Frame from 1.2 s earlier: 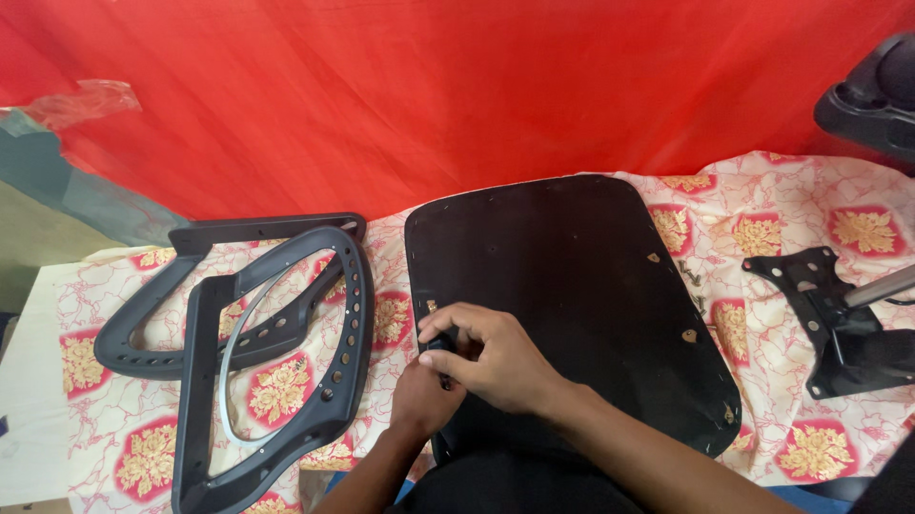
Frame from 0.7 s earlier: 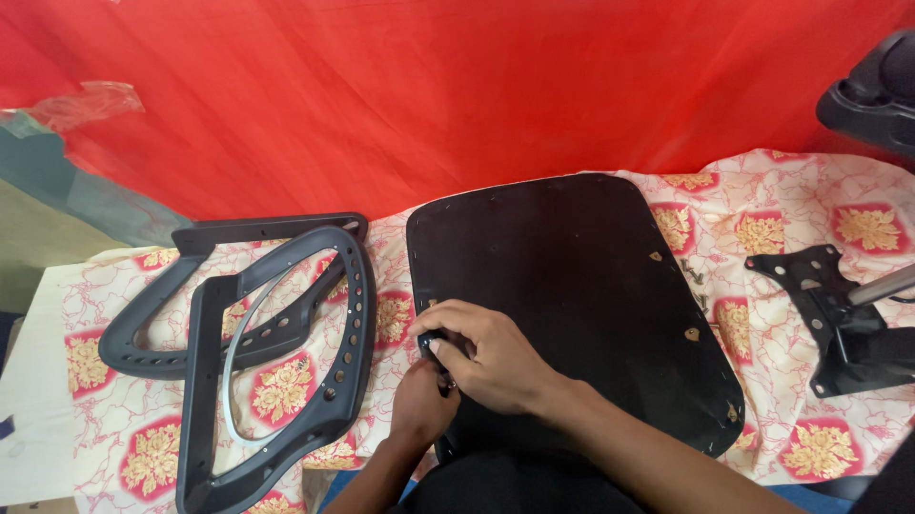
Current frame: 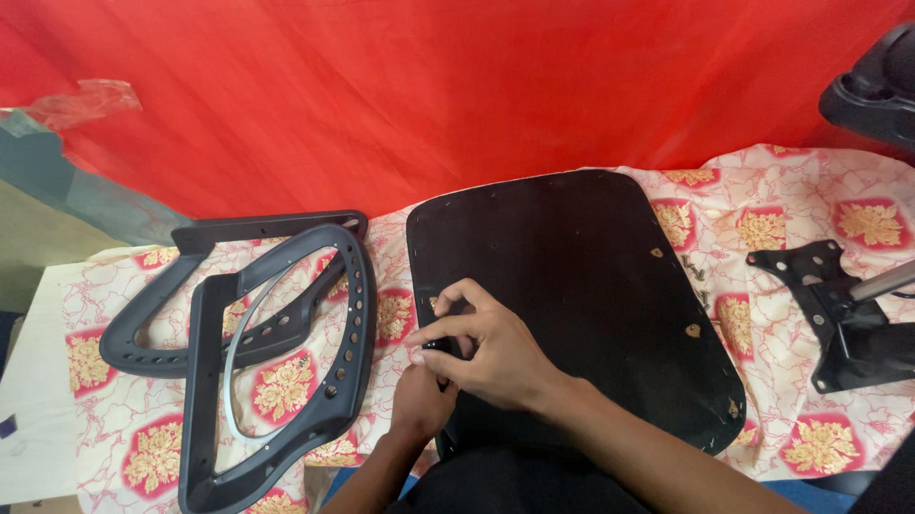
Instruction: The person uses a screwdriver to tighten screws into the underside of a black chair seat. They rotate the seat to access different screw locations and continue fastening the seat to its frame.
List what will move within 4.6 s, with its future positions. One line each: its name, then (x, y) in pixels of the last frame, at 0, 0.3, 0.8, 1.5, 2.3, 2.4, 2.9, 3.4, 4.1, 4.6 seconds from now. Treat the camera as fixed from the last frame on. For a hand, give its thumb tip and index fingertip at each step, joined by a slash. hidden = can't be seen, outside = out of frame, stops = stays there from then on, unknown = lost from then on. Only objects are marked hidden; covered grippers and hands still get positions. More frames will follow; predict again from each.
left hand: (458, 383)/(446, 379) (455, 381)/(444, 375) (454, 383)/(441, 379) (456, 378)/(448, 373) (455, 379)/(440, 353) (453, 380)/(441, 357) (453, 381)/(440, 356) (457, 383)/(441, 361) stops
right hand: (425, 361)/(419, 348) (439, 347)/(418, 327) (427, 353)/(415, 338) (432, 353)/(422, 330) (433, 355)/(417, 342) (435, 345)/(415, 337) (441, 353)/(427, 342) (438, 358)/(428, 339) (447, 349)/(443, 327) (447, 356)/(443, 340)

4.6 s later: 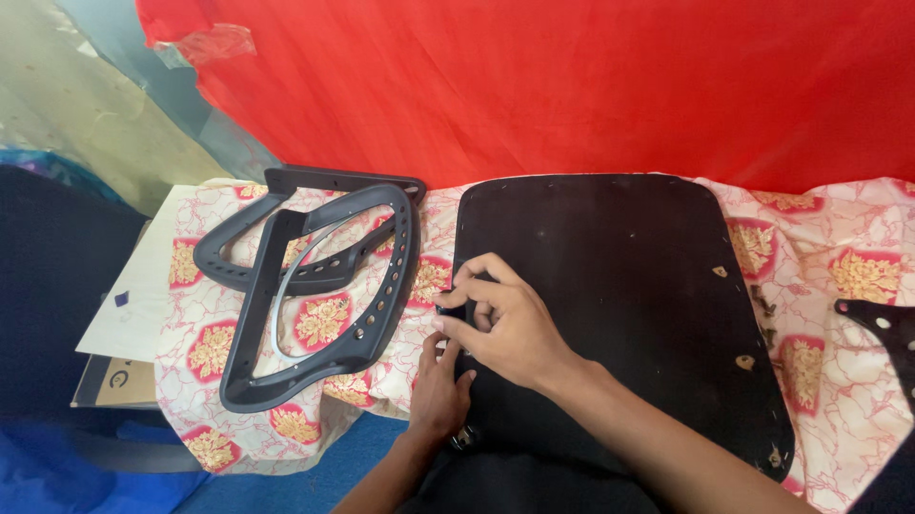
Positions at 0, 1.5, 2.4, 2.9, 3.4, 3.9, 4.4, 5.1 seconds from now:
left hand: (473, 376)/(463, 340) (472, 374)/(459, 337) (473, 358)/(459, 337) (470, 357)/(460, 339) (470, 358)/(457, 335) (470, 360)/(460, 333) (469, 356)/(464, 345) (477, 351)/(468, 331)
right hand: (445, 324)/(444, 308) (442, 321)/(436, 312) (446, 327)/(433, 311) (440, 326)/(427, 315) (439, 331)/(438, 312) (447, 326)/(430, 308) (448, 324)/(430, 303) (452, 320)/(437, 307)

